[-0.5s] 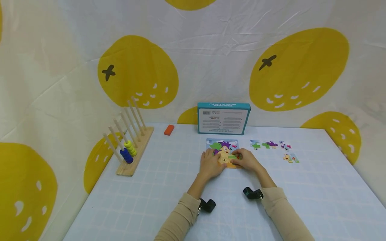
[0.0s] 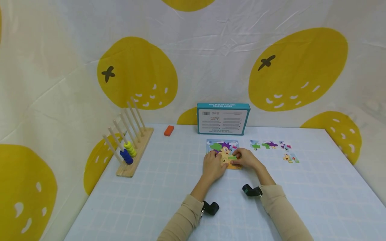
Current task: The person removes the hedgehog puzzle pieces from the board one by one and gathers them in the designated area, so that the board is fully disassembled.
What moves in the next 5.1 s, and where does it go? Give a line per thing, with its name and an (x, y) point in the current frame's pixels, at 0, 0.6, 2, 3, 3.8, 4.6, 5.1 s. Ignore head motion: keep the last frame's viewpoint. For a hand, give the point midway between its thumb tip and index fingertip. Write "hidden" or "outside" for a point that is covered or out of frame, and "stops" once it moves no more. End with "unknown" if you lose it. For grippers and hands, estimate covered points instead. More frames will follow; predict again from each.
right hand: (232, 160) (232, 160) (232, 161) (232, 160) (222, 151) stops

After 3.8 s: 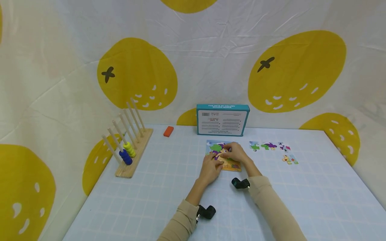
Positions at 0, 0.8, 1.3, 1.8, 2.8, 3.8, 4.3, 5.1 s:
peach hedgehog body puzzle piece: (223, 155) (223, 154) (223, 154) (224, 152) (253, 150) (274, 159) stops
right hand: (222, 151) (221, 154) (221, 153) (222, 150) (254, 147) (279, 159) (279, 158) (256, 151)

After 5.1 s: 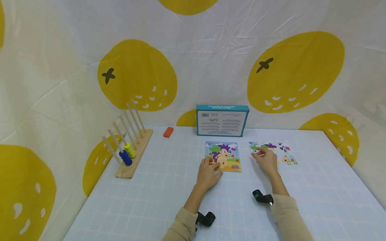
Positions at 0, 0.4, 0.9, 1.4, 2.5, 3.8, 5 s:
purple spikes and flower edge puzzle piece: (212, 155) (212, 155) (212, 155) (212, 155) (212, 156) (218, 151) (256, 158)
right hand: (255, 152) (232, 151) (216, 154) (214, 156) (217, 158) (225, 148) (263, 156)

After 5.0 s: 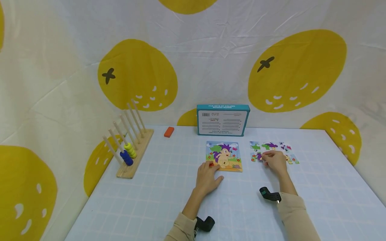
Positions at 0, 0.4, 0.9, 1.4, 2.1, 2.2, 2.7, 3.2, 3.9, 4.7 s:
right hand: (264, 156) (265, 156) (260, 153) (235, 160) (234, 164) (234, 164) (235, 165) (236, 166) (236, 164) (242, 157)

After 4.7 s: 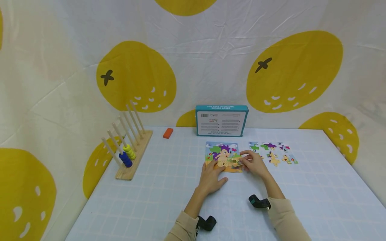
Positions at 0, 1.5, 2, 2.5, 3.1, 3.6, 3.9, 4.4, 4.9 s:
green and orange corner puzzle piece: (238, 163) (298, 174) stops
right hand: (241, 158) (306, 172) (307, 173) (307, 175) (299, 173) (299, 172) (289, 163) (247, 158) (230, 162)

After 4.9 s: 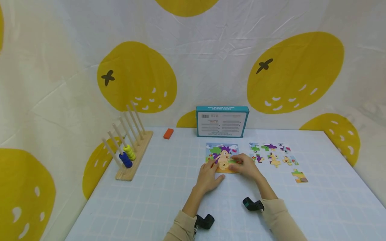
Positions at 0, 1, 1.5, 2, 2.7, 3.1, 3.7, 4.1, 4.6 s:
right hand: (231, 163) (229, 170) (229, 171) (229, 171) (228, 170) (228, 171) (227, 169) stops

